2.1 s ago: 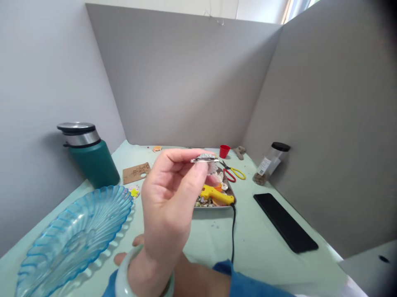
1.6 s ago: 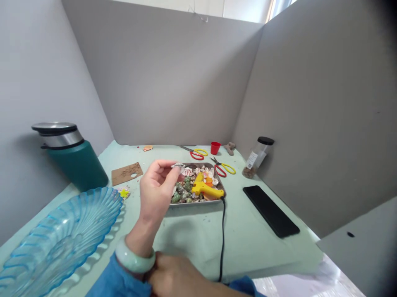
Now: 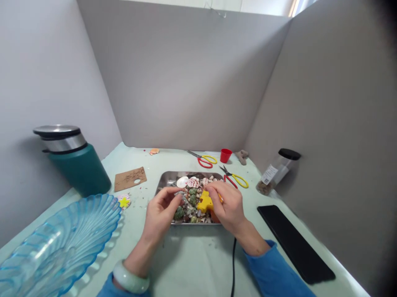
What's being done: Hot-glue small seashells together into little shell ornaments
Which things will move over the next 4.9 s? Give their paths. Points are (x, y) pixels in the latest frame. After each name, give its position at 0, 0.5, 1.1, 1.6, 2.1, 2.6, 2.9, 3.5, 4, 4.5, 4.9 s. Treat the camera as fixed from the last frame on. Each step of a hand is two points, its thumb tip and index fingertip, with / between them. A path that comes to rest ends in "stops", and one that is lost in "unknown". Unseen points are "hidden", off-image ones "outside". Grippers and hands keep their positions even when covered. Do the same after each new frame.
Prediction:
small white-gray seashell ornament: (182, 193) (184, 197) (188, 198) (190, 200) (180, 198) (183, 199) (182, 199) (188, 202) stops
left hand: (183, 196)/(182, 192) (186, 200)/(185, 193) (190, 202)/(189, 196) (191, 202)/(193, 197) (182, 198)/(184, 194) (184, 203)/(187, 195) (182, 203)/(186, 197) (188, 204)/(191, 200) stops
right hand: (211, 190)/(205, 192) (214, 187)/(209, 191) (205, 194)/(202, 197) (196, 204)/(195, 202) (203, 199)/(198, 201) (204, 199)/(201, 203) (204, 199)/(200, 203) (196, 205)/(194, 204) stops

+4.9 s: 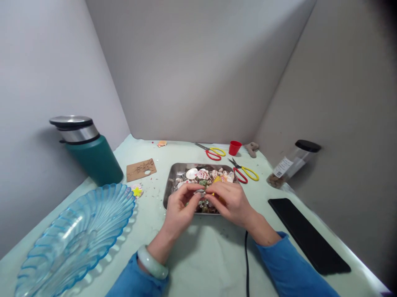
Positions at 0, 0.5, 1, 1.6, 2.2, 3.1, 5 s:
small white-gray seashell ornament: (200, 191) (201, 192) (197, 190) (200, 194) (200, 192) (203, 192) (194, 166)
left hand: (202, 193)/(203, 190) (202, 195)/(204, 189) (200, 192)/(201, 188) (204, 195)/(203, 192) (202, 194)/(201, 192) (203, 195)/(205, 192) (199, 169)/(199, 165)
right hand: (208, 196)/(207, 196) (208, 196)/(207, 196) (212, 192)/(209, 193) (208, 196)/(206, 196) (207, 196)/(206, 196) (209, 196)/(208, 196) (200, 217)/(197, 218)

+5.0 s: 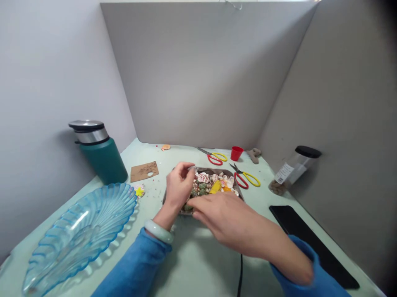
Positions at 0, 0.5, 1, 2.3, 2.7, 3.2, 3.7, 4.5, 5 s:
small white-gray seashell ornament: (193, 168) (204, 184) hidden (204, 158) (207, 153) (211, 152) (209, 150) stops
left hand: (197, 172)/(197, 168) (204, 186)/(207, 183) unknown

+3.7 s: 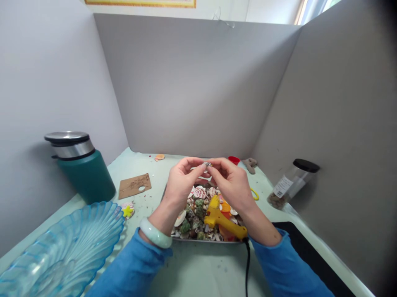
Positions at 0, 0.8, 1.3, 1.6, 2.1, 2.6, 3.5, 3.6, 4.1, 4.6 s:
left hand: (208, 165)/(205, 164) (207, 166)/(206, 163) (208, 165)/(206, 163) (205, 165)/(205, 163) (204, 162)/(204, 165) (208, 168)/(209, 163) (205, 173)/(213, 166) (206, 174)/(214, 167) (208, 166)/(210, 162) (207, 169)/(208, 164)

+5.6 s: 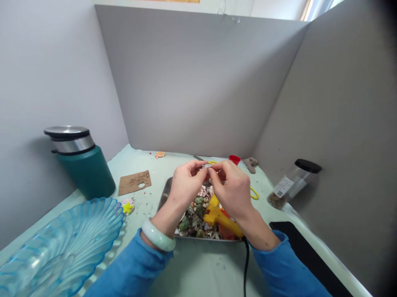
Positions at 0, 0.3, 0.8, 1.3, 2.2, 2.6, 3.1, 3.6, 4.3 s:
right hand: (213, 170)/(212, 172) (213, 170)/(212, 172) (212, 170)/(212, 173) (207, 172)/(207, 165) (209, 172)/(205, 163) (212, 169)/(210, 160) (211, 170)/(209, 164) (211, 168)/(213, 159) (211, 169)/(213, 164)

